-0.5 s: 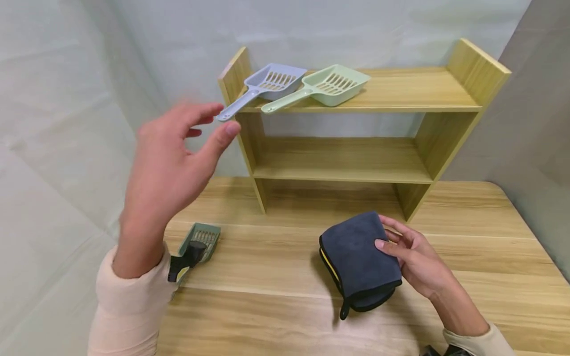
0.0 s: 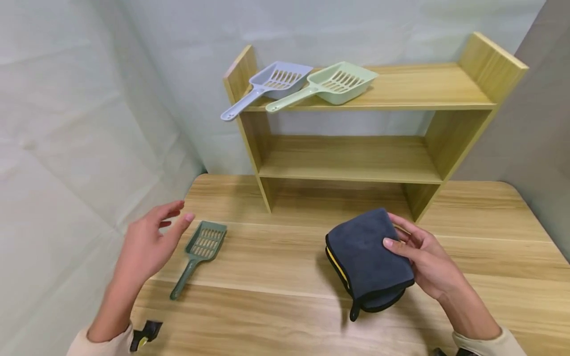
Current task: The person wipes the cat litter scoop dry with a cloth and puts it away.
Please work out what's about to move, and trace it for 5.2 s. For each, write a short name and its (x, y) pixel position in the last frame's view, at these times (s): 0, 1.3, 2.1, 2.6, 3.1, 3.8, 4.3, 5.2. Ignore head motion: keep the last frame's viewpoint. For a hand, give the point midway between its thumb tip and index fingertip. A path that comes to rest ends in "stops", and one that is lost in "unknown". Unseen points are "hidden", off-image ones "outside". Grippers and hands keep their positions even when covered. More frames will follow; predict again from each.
dark green litter scoop: (202, 247) (203, 246) (204, 247) (226, 237) (267, 234) (306, 232) (328, 232) (332, 235)
dark gray and yellow cloth: (370, 259) (368, 260) (369, 259) (367, 260) (368, 261) (363, 265) (360, 268) (363, 260)
left hand: (177, 209) (182, 266) (178, 267) (194, 256) (235, 246) (277, 239) (302, 239) (308, 245)
right hand: (374, 228) (372, 231) (373, 232) (371, 231) (369, 231) (359, 232) (353, 234) (354, 226)

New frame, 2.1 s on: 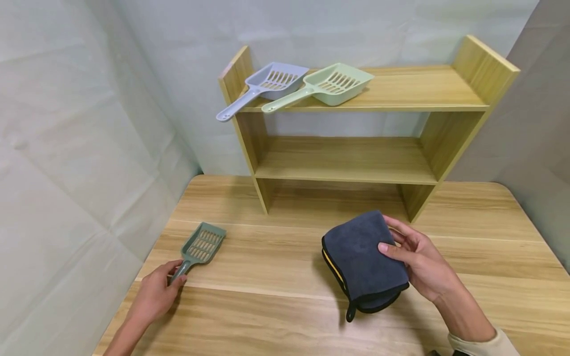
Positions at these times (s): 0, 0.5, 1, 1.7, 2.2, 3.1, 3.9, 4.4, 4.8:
dark green litter scoop: (199, 248) (222, 239) (263, 235) (303, 233) (325, 233) (328, 236) (323, 246) (328, 237) (329, 238)
dark gray and yellow cloth: (365, 260) (364, 261) (365, 262) (359, 266) (356, 268) (359, 261) (357, 267) (365, 259) (366, 261)
left hand: (173, 269) (189, 258) (231, 248) (273, 240) (299, 240) (305, 246) (312, 249) (305, 245) (306, 246)
right hand: (369, 232) (367, 232) (365, 232) (356, 233) (349, 235) (350, 227) (343, 234) (358, 228) (355, 229)

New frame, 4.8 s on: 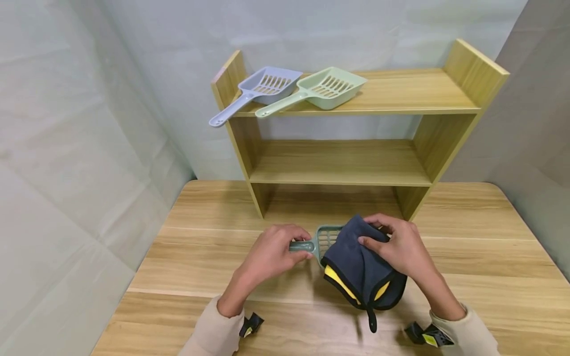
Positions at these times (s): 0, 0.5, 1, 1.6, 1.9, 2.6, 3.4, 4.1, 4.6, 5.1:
dark green litter scoop: (325, 242) (323, 254) (326, 249) (325, 245) (324, 248) (324, 248) (324, 248) (324, 247) (320, 239) (307, 227)
dark gray and yellow cloth: (363, 264) (360, 273) (361, 271) (364, 267) (359, 271) (356, 272) (355, 273) (358, 273) (369, 261) (377, 250)
left hand: (302, 251) (313, 258) (310, 255) (301, 252) (306, 255) (305, 255) (304, 253) (303, 253) (292, 245) (277, 235)
right hand: (351, 232) (339, 240) (346, 238) (350, 235) (341, 241) (342, 242) (337, 246) (342, 245) (356, 233) (371, 221)

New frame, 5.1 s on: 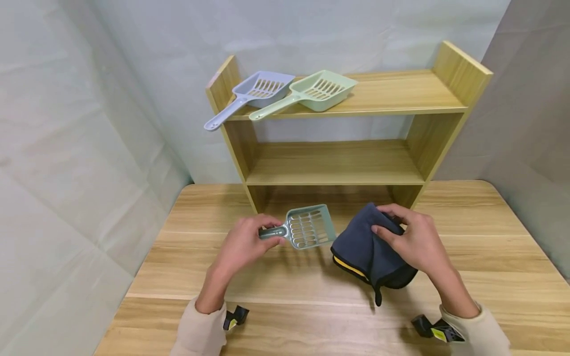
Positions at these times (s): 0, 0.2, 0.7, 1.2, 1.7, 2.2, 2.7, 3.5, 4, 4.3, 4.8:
dark green litter scoop: (304, 227) (300, 225) (313, 230) (316, 233) (318, 232) (322, 230) (328, 230) (318, 229) (318, 230) (318, 229) (325, 233)
dark gray and yellow cloth: (372, 248) (376, 246) (366, 245) (361, 248) (360, 248) (359, 247) (351, 257) (362, 249) (364, 249) (363, 249) (346, 266)
left hand: (274, 236) (270, 233) (279, 237) (284, 240) (285, 238) (290, 237) (296, 237) (287, 236) (287, 238) (286, 237) (293, 241)
right hand: (366, 220) (369, 217) (362, 213) (355, 215) (355, 213) (356, 212) (347, 218) (360, 214) (360, 213) (360, 213) (342, 224)

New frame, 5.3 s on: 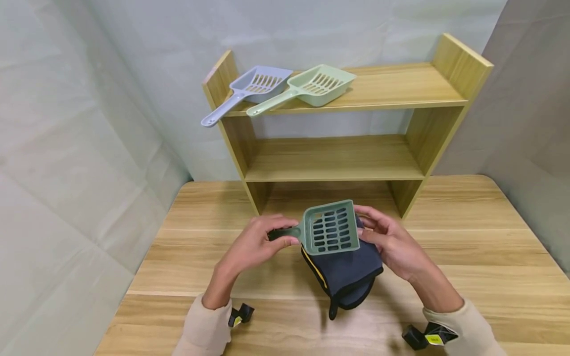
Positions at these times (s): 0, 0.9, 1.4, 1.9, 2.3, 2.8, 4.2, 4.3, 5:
dark green litter scoop: (324, 229) (322, 228) (326, 228) (319, 227) (315, 225) (319, 223) (315, 238) (315, 239) (320, 246)
dark gray and yellow cloth: (346, 262) (353, 254) (347, 260) (357, 249) (360, 246) (347, 256) (363, 241) (364, 241) (362, 248)
left hand: (291, 236) (290, 236) (295, 235) (288, 235) (284, 232) (286, 230) (282, 243) (282, 243) (286, 248)
right hand: (342, 220) (349, 216) (345, 218) (354, 214) (359, 211) (343, 220) (358, 211) (358, 212) (352, 219)

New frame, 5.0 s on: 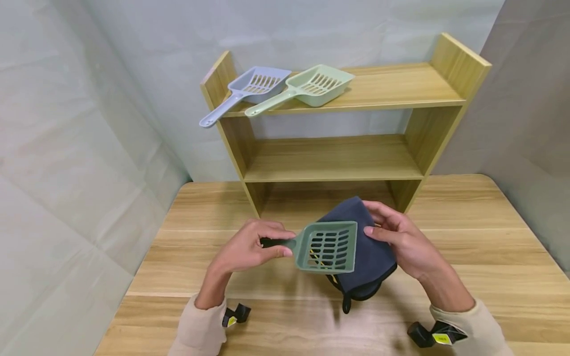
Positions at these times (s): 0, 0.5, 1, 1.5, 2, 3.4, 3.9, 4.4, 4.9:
dark green litter scoop: (319, 246) (324, 250) (317, 246) (327, 255) (319, 248) (309, 240) (300, 218) (304, 208) (315, 208)
dark gray and yellow cloth: (361, 248) (354, 253) (363, 248) (354, 254) (360, 249) (362, 254) (352, 262) (341, 270) (329, 274)
left hand: (285, 249) (290, 251) (283, 248) (293, 255) (285, 251) (276, 243) (267, 226) (272, 220) (284, 222)
right hand: (350, 219) (344, 227) (354, 221) (343, 229) (349, 224) (353, 222) (346, 227) (338, 234) (328, 244)

